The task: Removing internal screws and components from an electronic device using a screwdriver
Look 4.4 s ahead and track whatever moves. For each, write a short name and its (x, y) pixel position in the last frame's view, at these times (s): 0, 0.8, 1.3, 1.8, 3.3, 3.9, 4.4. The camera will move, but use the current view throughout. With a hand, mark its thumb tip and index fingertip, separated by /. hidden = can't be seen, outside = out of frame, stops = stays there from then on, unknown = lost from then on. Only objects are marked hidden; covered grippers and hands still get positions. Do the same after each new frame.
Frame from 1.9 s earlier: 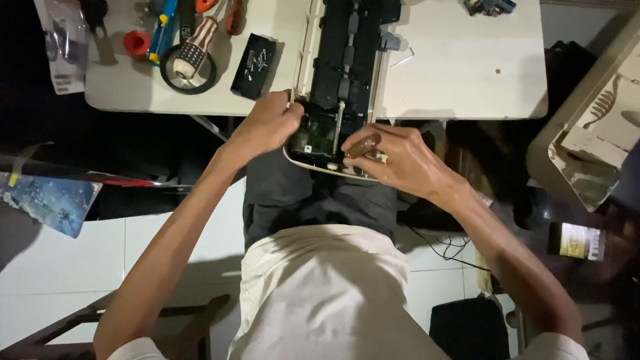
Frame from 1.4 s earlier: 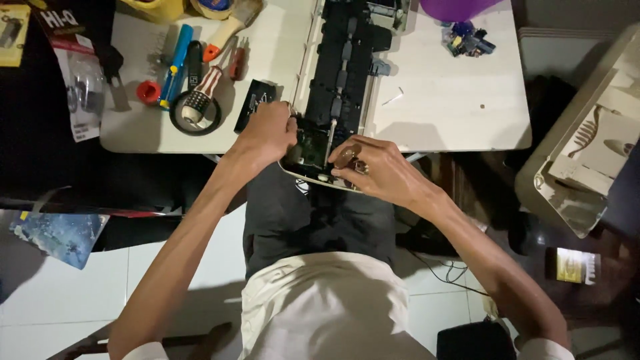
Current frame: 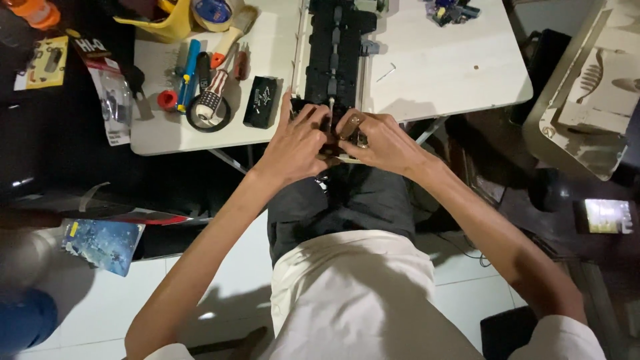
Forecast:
opened beige printer chassis with black rollers: (333, 66) (333, 69) (333, 70) (331, 72) (323, 75) (328, 72) (330, 70)
left hand: (325, 157)/(316, 149) (336, 159)/(320, 150) (340, 163)/(323, 149) (336, 157)/(316, 151) (341, 164)/(327, 149) stops
right hand: (335, 140)/(339, 134) (336, 144)/(339, 132) (339, 144)/(341, 131) (340, 144)/(341, 137) (354, 135)/(355, 138) (346, 148)/(352, 148) (345, 141)/(351, 145)

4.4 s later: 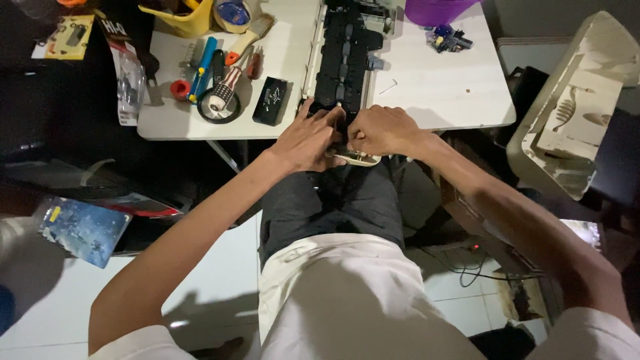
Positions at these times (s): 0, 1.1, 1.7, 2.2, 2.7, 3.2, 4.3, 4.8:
opened beige printer chassis with black rollers: (343, 74) (342, 75) (343, 75) (345, 72) (340, 69) (343, 56) (342, 73) (344, 81)
amber-handled screwdriver: hidden hidden (411, 101) (429, 126) (432, 87) (449, 95) stops
left hand: (345, 163)/(330, 147) (341, 164)/(332, 149) (341, 167)/(332, 148) (339, 162)/(335, 146) (340, 159)/(333, 140) (314, 95)/(316, 83) (320, 78)/(298, 82) (321, 105)/(311, 105)
right hand: (351, 141)/(355, 146) (345, 149)/(357, 147) (393, 106)/(394, 107) (426, 115)/(415, 111) (433, 89)/(427, 86) (391, 89)/(392, 87) (373, 154)/(367, 163) (393, 158)/(388, 164)

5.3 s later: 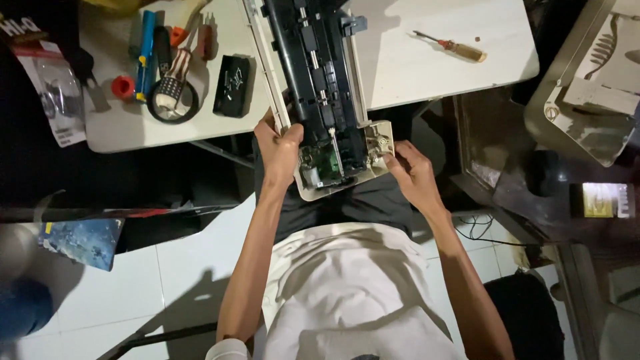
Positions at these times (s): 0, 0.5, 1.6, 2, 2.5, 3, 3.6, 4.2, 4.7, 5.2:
thin metal pin: hidden (403, 159) (355, 188) (341, 189) (341, 188) (340, 189) (338, 186) hidden hidden hidden
left hand: (298, 135)/(281, 100) (298, 129)/(291, 99) (292, 131)/(273, 96) (294, 129)/(276, 97) (294, 128)/(276, 97) (295, 127)/(279, 98) (298, 125)/(283, 97) (296, 116)/(284, 94) (287, 99)/(279, 106) (291, 93)/(267, 65)
right hand: (385, 155)/(383, 153) (421, 155)/(413, 145) (374, 182)/(364, 173) (362, 190)/(358, 186) (357, 181)/(356, 180) (354, 184)/(351, 181) (351, 184)/(353, 185) (351, 176)/(357, 186) (354, 158)/(356, 166) (355, 153)/(355, 157)

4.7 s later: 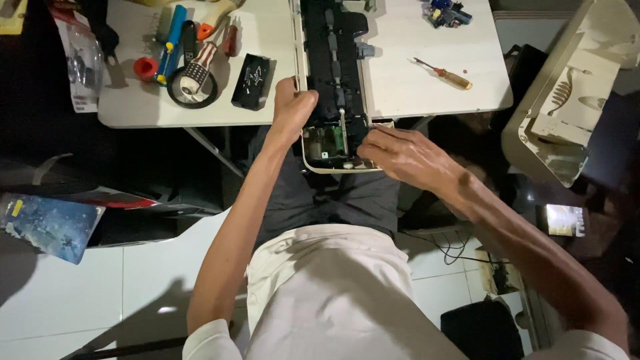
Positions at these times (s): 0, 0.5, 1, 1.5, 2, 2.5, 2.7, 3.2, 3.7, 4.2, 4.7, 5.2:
left hand: (309, 94)/(302, 97) (314, 88)/(292, 65) (351, 154)/(348, 145) (354, 150)/(361, 147) (365, 150)/(364, 147) (358, 150)/(358, 143) (370, 143)/(369, 135) (349, 150)/(362, 127) (360, 147)/(370, 111) (351, 157)/(372, 106) (365, 154)/(370, 129) (362, 155)/(370, 123)
right hand: (368, 148)/(369, 157) (368, 146)/(367, 150) (362, 153)/(365, 153) (361, 157)/(368, 147) (363, 154)/(366, 146) (378, 150)/(363, 147) (367, 153)/(364, 152) (359, 147)/(363, 144) (377, 150)/(363, 148) (366, 146)/(369, 147) (365, 145)/(376, 150) (361, 151)/(359, 147)

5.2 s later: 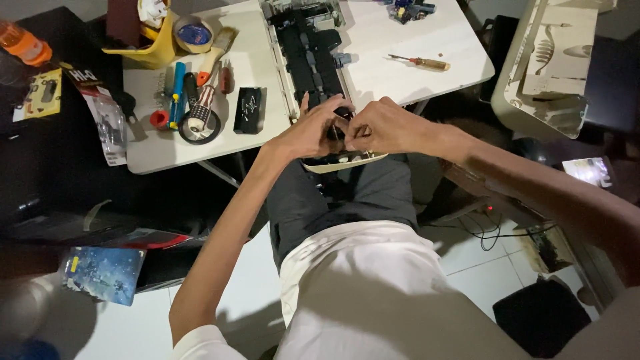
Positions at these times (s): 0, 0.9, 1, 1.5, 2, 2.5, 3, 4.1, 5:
left hand: (353, 150)/(355, 119) (332, 145)/(359, 130) (332, 143)/(357, 125) (336, 136)/(342, 135) (332, 134)/(338, 136) (329, 141)/(331, 134) (333, 135)/(329, 132) (325, 139)/(347, 136) (344, 146)/(349, 128)
right hand: (349, 145)/(347, 142) (347, 141)/(354, 145) (350, 141)/(355, 143) (346, 145)/(350, 141) (351, 138)/(353, 141) (362, 134)/(351, 138) (346, 142)/(347, 143) (344, 146)/(346, 139) (348, 149)/(349, 149)

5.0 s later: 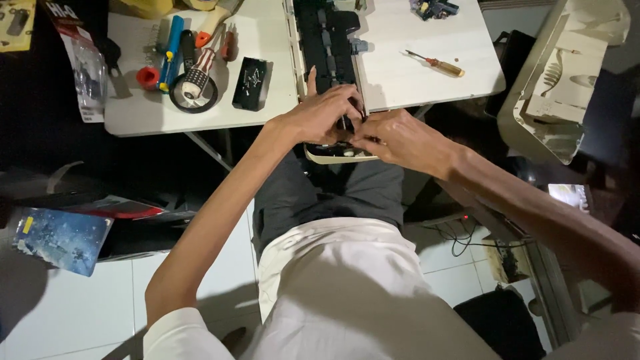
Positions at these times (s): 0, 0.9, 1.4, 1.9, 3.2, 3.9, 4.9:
opened beige printer chassis with black rollers: (331, 64) (334, 69) (336, 74) (338, 84) (334, 84) (338, 93) (342, 90)
thin metal pin: hidden hidden hidden (360, 163) (382, 162) (387, 176) (369, 169)
left hand: (348, 139)/(357, 121) (329, 143)/(316, 130) (334, 157)/(300, 140) (338, 160)/(309, 141) (333, 179)/(300, 145) (340, 180)/(300, 144) (339, 174)/(302, 142)
right hand: (357, 144)/(358, 144) (364, 140)/(361, 137) (368, 155)/(362, 151) (367, 167)/(362, 161) (397, 163)/(395, 159) (395, 175)/(398, 172) (376, 169)/(377, 168)

